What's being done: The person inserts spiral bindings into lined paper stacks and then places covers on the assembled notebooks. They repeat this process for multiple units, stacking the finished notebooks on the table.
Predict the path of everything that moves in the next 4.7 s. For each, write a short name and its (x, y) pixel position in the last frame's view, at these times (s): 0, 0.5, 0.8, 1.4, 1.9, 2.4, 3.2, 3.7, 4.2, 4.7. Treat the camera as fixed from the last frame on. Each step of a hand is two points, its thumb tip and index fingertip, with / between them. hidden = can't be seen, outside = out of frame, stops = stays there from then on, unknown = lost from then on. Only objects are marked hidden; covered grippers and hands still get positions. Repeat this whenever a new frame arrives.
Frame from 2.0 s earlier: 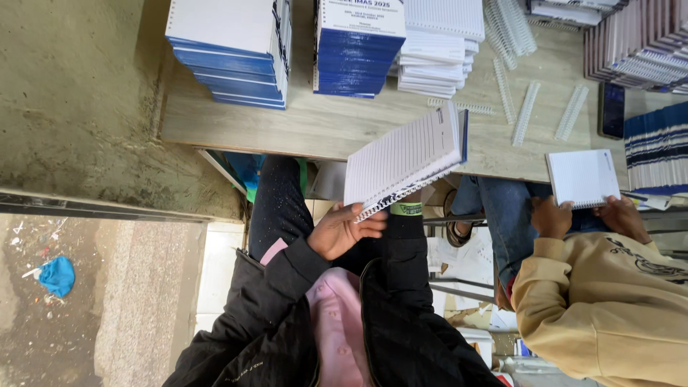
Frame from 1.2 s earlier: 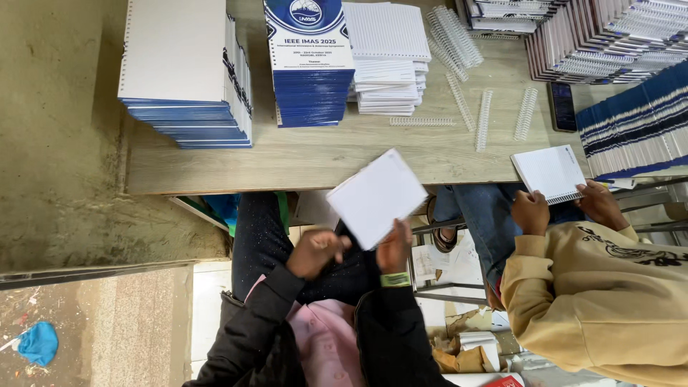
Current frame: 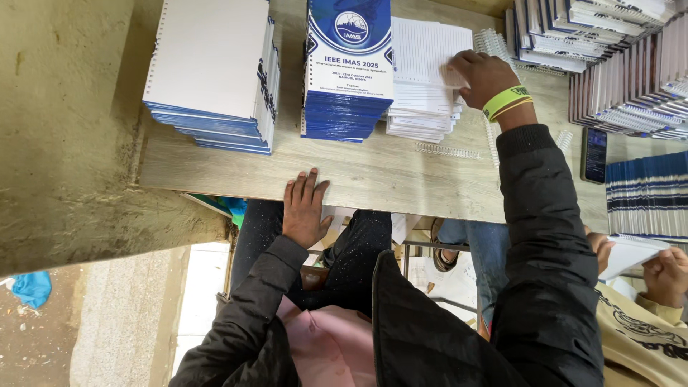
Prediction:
punched lined paper stack: (428, 54) (417, 142) (359, 222) (366, 184) (357, 203) (358, 212) (360, 182) (335, 192) (342, 190) (344, 188)
white spiral binding: (448, 151) (448, 151) (448, 151) (448, 151) (448, 151) (448, 151) (448, 151) (440, 149) (357, 244) (347, 236)
left hand: (330, 218)/(327, 182) (365, 227)/(368, 226) (339, 221)/(342, 210) (350, 184)/(344, 171) (326, 215)/(346, 204) (335, 208)/(332, 185) (321, 181)/(319, 174) (308, 210)/(313, 207) (316, 204)/(319, 204) (318, 203)/(321, 204)
right hand: (462, 91)/(451, 64) (413, 184)/(412, 178) (343, 259)/(347, 238) (381, 189)/(384, 173) (412, 216)/(392, 191) (386, 219)/(387, 202) (388, 187)/(390, 176) (448, 157)/(455, 154) (342, 233)/(341, 234) (326, 225)/(326, 223)

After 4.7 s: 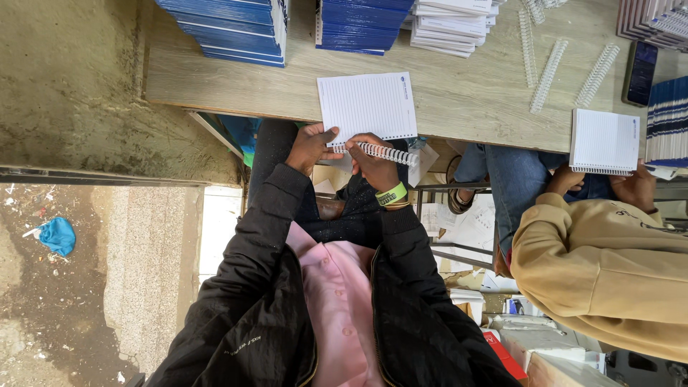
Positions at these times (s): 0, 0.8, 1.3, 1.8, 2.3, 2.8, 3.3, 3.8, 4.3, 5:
punched lined paper stack: (367, 106) (369, 105) (371, 105) (367, 106) (369, 105) (368, 109) (366, 109) (370, 101) (364, 116) (370, 153)
white spiral binding: (374, 151) (377, 141) (377, 141) (365, 142) (365, 141) (368, 140) (367, 140) (352, 127) (339, 137) (406, 141)
left hand: (338, 126)/(340, 130) (346, 143)/(343, 129) (351, 141)/(347, 139) (341, 135)/(336, 142) (340, 134)/(336, 142) (340, 139)/(334, 148) (337, 130)/(332, 138) (321, 129)/(326, 142) (337, 142)/(336, 140) (333, 147)/(335, 146)
right hand: (349, 145)/(348, 143) (358, 139)/(361, 162) (353, 134)/(350, 145) (402, 124)/(398, 145) (402, 130)/(397, 143) (412, 119)/(396, 146) (378, 143)/(383, 167) (351, 142)/(361, 117) (342, 160)/(345, 133) (402, 126)/(398, 115)

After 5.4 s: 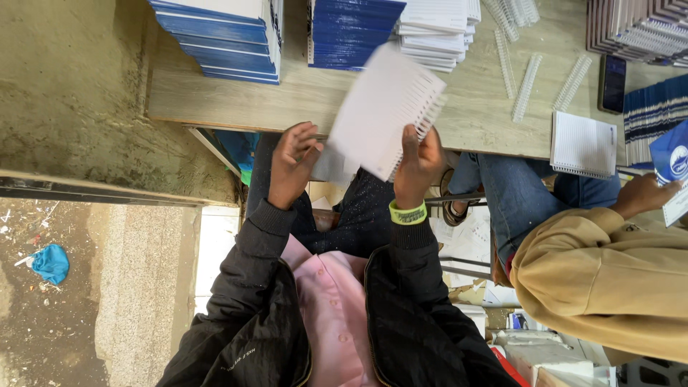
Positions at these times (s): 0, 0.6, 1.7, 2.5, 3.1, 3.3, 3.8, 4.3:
punched lined paper stack: (386, 112) (361, 86) (361, 86) (361, 86) (377, 106) (357, 103) (353, 115) (357, 108)
white spiral binding: (420, 129) (368, 138) (368, 138) (368, 138) (379, 163) (370, 133) stops
white back cover: (210, 6) outside (378, 47) (433, 98) (453, 123) (426, 134) (410, 135) (399, 141)
blue printed front cover: outside outside outside (484, 79) (493, 88) (443, 90) (425, 90) (411, 102)
left hand: (320, 142)/(310, 124) (252, 45)/outside (377, 132)/(372, 69) (330, 125)/(321, 150) (359, 171)/(362, 171) (353, 161)/(355, 163) (360, 159)/(360, 163) (365, 155)/(357, 159)
right hand: (411, 126)/(409, 119) (377, 43)/(381, 11) (393, 80)/(396, 56) (424, 130)/(431, 122) (454, 153)/(468, 138) (436, 159)/(440, 148) (422, 155)/(424, 144) (413, 159)/(413, 169)

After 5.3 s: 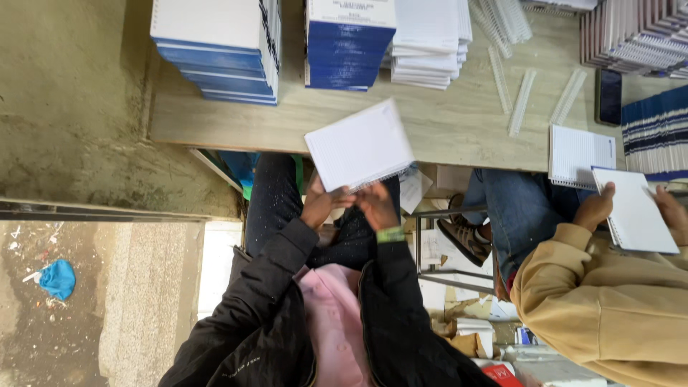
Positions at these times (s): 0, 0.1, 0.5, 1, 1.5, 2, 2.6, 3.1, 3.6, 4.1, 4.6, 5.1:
punched lined paper stack: (359, 146) (364, 152) (429, 167) hidden hidden hidden hidden hidden hidden hidden hidden hidden
white spiral binding: (378, 176) (377, 185) (434, 208) hidden hidden hidden hidden hidden hidden hidden hidden hidden
punched lined paper stack: (428, 24) (428, 24) (428, 24) (428, 24) outside (431, 2) (359, 150) (367, 139) (377, 102) (380, 105) (365, 153) (368, 137)
left hand: (352, 189)/(342, 170) (351, 193)/(341, 177) (349, 218)/(350, 215) (330, 202)/(332, 201) (332, 201)/(334, 201) (333, 200)/(335, 200) (350, 160)/(353, 159) (349, 142)/(341, 125) (361, 116)/(354, 103) (361, 118)/(353, 108) (331, 161)/(346, 147) (336, 124)/(340, 125)
right hand: (415, 209)/(412, 210) (369, 192)/(369, 189) (432, 188)/(437, 184) outside (420, 61)/(419, 12) (445, 11)/(438, 4) (366, 194)/(359, 180) (382, 144)/(379, 131) (382, 127)/(390, 110) (382, 129)/(392, 111) (420, 166)/(395, 146) (396, 143)/(396, 128)

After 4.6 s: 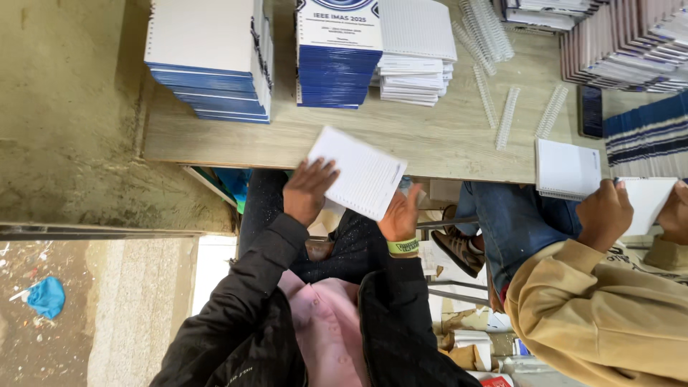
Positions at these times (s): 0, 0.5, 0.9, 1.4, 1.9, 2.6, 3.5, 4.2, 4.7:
punched lined paper stack: (356, 172) (358, 157) (363, 130) (368, 126) (366, 131) (367, 125) (349, 149) stops
white spiral binding: (485, 97) (485, 97) (485, 97) (485, 97) (485, 97) (485, 97) (410, 126) (344, 183) (349, 183)
left hand: (323, 179)/(338, 166) (327, 144)/(330, 145) (340, 132)/(331, 112) (334, 117)/(329, 113) (334, 120)/(329, 117) (337, 125)/(337, 124) (320, 168)/(323, 171) (323, 168)/(325, 170) (333, 176)/(331, 172)
right hand: (409, 183)/(385, 163) (386, 161)/(385, 146) (402, 133)/(409, 121) (403, 130)/(405, 123) (397, 134)/(398, 127) (400, 133)/(397, 126) (421, 140)/(415, 119) (342, 182)/(338, 177) (335, 180)/(339, 179)

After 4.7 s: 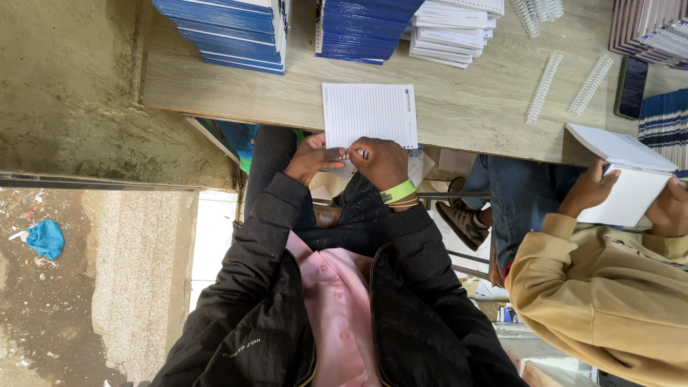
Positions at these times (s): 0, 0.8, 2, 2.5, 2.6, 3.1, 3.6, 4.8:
punched lined paper stack: (370, 116) (367, 115) (362, 115) (361, 116) (365, 111) (382, 96) (394, 100) hidden
white spiral binding: (365, 155) (380, 149) (370, 149) (367, 157) (372, 143) (426, 124) (376, 136) hidden
white back cover: outside outside outside outside outside outside outside (388, 71)
blue printed front cover: outside outside outside outside outside outside outside (349, 12)
left hand: (348, 145)/(345, 139) (347, 152)/(347, 153) (342, 142)/(339, 147) (342, 136)/(344, 156) (349, 137)/(352, 148) (332, 128)/(335, 129) (295, 76)/(286, 58) (367, 149)/(357, 88)
right hand: (350, 150)/(354, 149) (360, 145)/(356, 150) (406, 135)/(391, 154) (360, 160)/(365, 137) (387, 140)/(378, 131) (429, 109)/(418, 104) (385, 137)/(384, 115) (403, 100)/(407, 78)

